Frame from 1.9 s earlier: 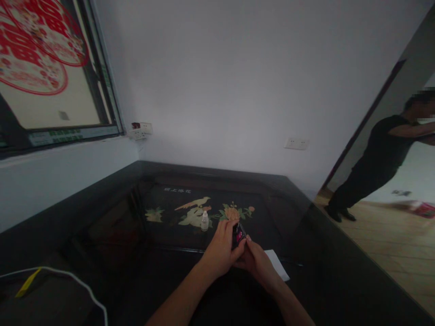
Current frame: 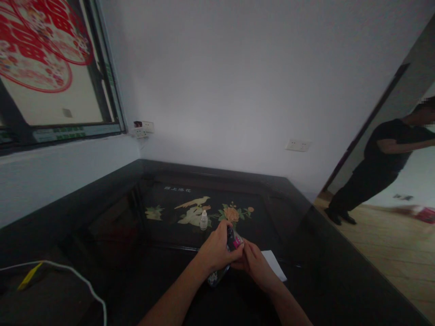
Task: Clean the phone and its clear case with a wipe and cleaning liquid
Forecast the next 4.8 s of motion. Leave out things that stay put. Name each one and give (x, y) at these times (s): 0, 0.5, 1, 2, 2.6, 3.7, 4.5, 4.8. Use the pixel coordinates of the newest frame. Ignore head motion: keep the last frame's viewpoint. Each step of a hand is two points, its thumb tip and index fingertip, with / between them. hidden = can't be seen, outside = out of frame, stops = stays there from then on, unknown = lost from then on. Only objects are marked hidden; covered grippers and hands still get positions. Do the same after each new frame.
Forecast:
clear patterned phone case: (226, 253) (227, 254) (227, 254) (231, 253) (223, 250) (218, 262) (216, 253) (216, 253)
dark smartphone: (228, 253) (229, 254) (229, 254) (233, 254) (239, 248) (243, 255) (240, 255) (250, 262)
left hand: (240, 247)/(233, 229) (238, 247)/(234, 230) (238, 254)/(236, 229) (241, 251)/(238, 227) (232, 234)/(227, 222) (228, 242)/(226, 230) (248, 289)/(243, 223) (253, 316)/(244, 223)
right hand: (242, 242)/(236, 240) (241, 242)/(232, 241) (241, 242)/(232, 239) (242, 239)/(234, 238) (252, 231)/(249, 233) (253, 231)/(248, 232) (248, 232)/(240, 234) (245, 232)/(244, 246)

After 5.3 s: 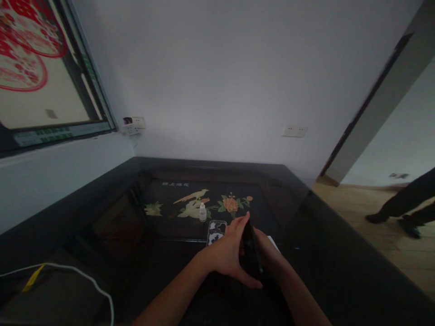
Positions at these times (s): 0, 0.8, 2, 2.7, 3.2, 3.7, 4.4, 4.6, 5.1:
dark smartphone: (251, 251) (254, 250) (247, 247) (229, 247) stops
small clear bottle: (203, 215) (203, 215) (203, 215) (203, 215) (202, 212) (230, 236) (224, 236) stops
white dropper cap: (203, 206) (203, 206) (203, 206) (204, 204) (204, 204) (241, 232) stops
left hand: (255, 292)/(247, 213) (247, 281)/(251, 220) (246, 279)/(249, 223) (204, 203)/(195, 196) (209, 213)/(207, 210) (239, 243)/(237, 231) (232, 236)/(231, 239) (231, 234)/(229, 239) (233, 239)/(229, 237)
right hand: (244, 222)/(237, 231) (247, 227)/(245, 229) (250, 228)/(249, 237) (250, 223)/(248, 229) (246, 222)/(245, 227) (238, 229)/(240, 236) (235, 234)/(236, 236) (236, 238)/(234, 232) (236, 238)/(235, 232)

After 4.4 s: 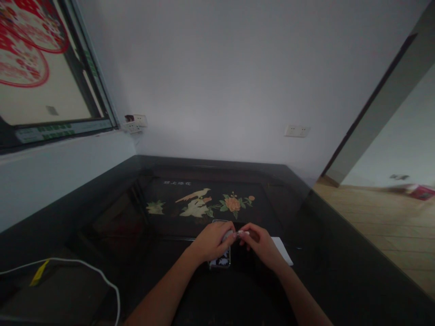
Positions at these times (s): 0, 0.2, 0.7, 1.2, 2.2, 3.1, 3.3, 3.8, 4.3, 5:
small clear bottle: (228, 235) (227, 235) (227, 235) (217, 221) (202, 213) (201, 218) stops
white dropper cap: (242, 234) (242, 233) (242, 233) (253, 218) (251, 223) (272, 213) (282, 219) (277, 229) (276, 227) (253, 209)
white wipe: (282, 251) (282, 251) (282, 251) hidden hidden (279, 251) (280, 250) (271, 251) (271, 252) (270, 247)
left hand: (236, 236)/(235, 239) (235, 234)/(233, 238) (237, 238)/(232, 237) (226, 223)/(222, 218) (209, 215)/(202, 209) (276, 270)/(275, 265) (281, 271)/(279, 268) (269, 265)/(268, 266) (268, 255)/(266, 253) (205, 222)/(204, 213)
right hand: (239, 233)/(240, 235) (239, 238)/(238, 232) (240, 237)/(239, 231) (251, 221)/(250, 216) (250, 222)/(250, 222) (275, 212)/(272, 207) (284, 216)/(281, 211) (279, 227)/(275, 227) (277, 225)/(274, 221) (252, 209)/(251, 206)

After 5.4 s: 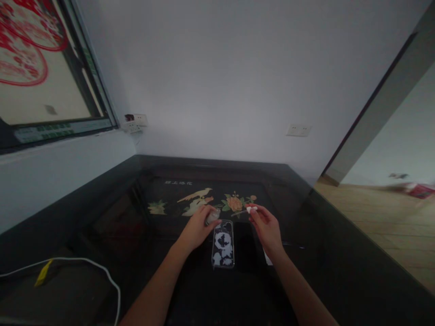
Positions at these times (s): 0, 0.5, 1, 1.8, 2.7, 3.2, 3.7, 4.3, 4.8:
small clear bottle: (212, 217) (218, 223) (222, 227) (226, 232) (228, 232) (228, 233) (228, 233) (226, 232) (224, 230)
white dropper cap: (251, 209) (246, 213) (237, 221) (238, 229) (242, 227) (241, 227) (242, 227) (239, 226) (237, 225)
left hand: (219, 221)/(217, 214) (227, 229)/(225, 220) (231, 234)/(229, 224) (234, 238)/(232, 226) (236, 240)/(236, 227) (236, 240)/(235, 229) (237, 241)/(235, 229) (235, 238)/(233, 229) (234, 235)/(232, 226)
right hand: (251, 210)/(249, 207) (245, 214)/(244, 211) (236, 224)/(235, 218) (236, 221)/(244, 231) (246, 222)/(240, 233) (243, 224)/(236, 221) (238, 226)/(235, 222) (237, 228)/(235, 224) (235, 229)/(233, 223)

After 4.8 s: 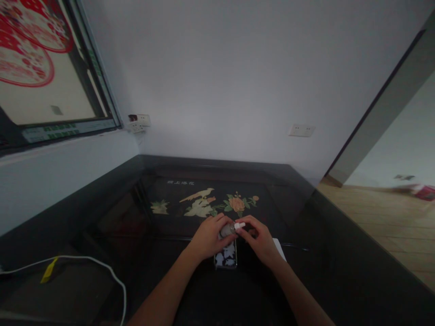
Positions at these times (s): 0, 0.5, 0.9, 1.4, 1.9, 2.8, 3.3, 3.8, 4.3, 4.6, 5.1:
clear patterned phone case: (226, 246) (226, 246) (226, 246) (226, 246) (226, 244) (228, 238) (227, 239) (226, 239) (221, 241) (225, 243) (225, 238)
small clear bottle: (227, 231) (206, 212) (200, 214) stops
white dropper cap: (239, 225) (207, 203) (200, 207) stops
white wipe: (279, 249) (279, 249) (279, 249) (279, 249) (274, 250) (226, 249) (241, 223) (222, 279) (246, 219) (229, 223) (211, 289)
left hand: (236, 236)/(234, 227) (212, 212)/(208, 211) (205, 214)/(199, 215) (205, 206)/(194, 205) (218, 231)/(215, 231) (224, 222)/(222, 219) (226, 222)/(224, 221) (225, 220)/(223, 220) (226, 217)/(236, 230) (224, 217)/(237, 227) (222, 215)/(237, 223)
right hand: (238, 230)/(236, 224) (245, 223)/(242, 219) (248, 221)/(244, 218) (267, 232)/(269, 231) (272, 241)/(272, 241) (237, 257)/(224, 252) (248, 225)/(243, 219) (237, 277)/(226, 273) (255, 219)/(251, 214) (239, 232)/(230, 222) (230, 280)/(217, 274)

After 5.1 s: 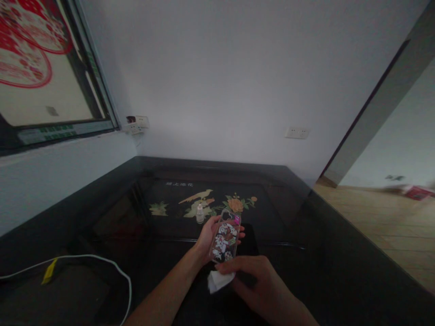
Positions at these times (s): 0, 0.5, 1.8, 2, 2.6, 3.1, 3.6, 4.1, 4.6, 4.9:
white wipe: (220, 280) (239, 219) (255, 218) (257, 220) (256, 223) (255, 223) (256, 223) (258, 222) stops
left hand: (222, 216)/(237, 223) (223, 215)/(239, 224) (221, 213)/(236, 220) (221, 213)/(235, 220) (219, 212)/(234, 217) (220, 213)/(234, 217) (220, 212)/(234, 217) (233, 224)/(230, 222) (236, 226)/(223, 219) (237, 226)/(225, 221)
right hand: (231, 279)/(218, 273) (245, 229)/(237, 221) (259, 219)/(260, 215) (262, 217)/(262, 215) (259, 220)/(260, 217) (259, 220)/(259, 218) (260, 220)/(259, 218) (263, 218)/(262, 217) stops

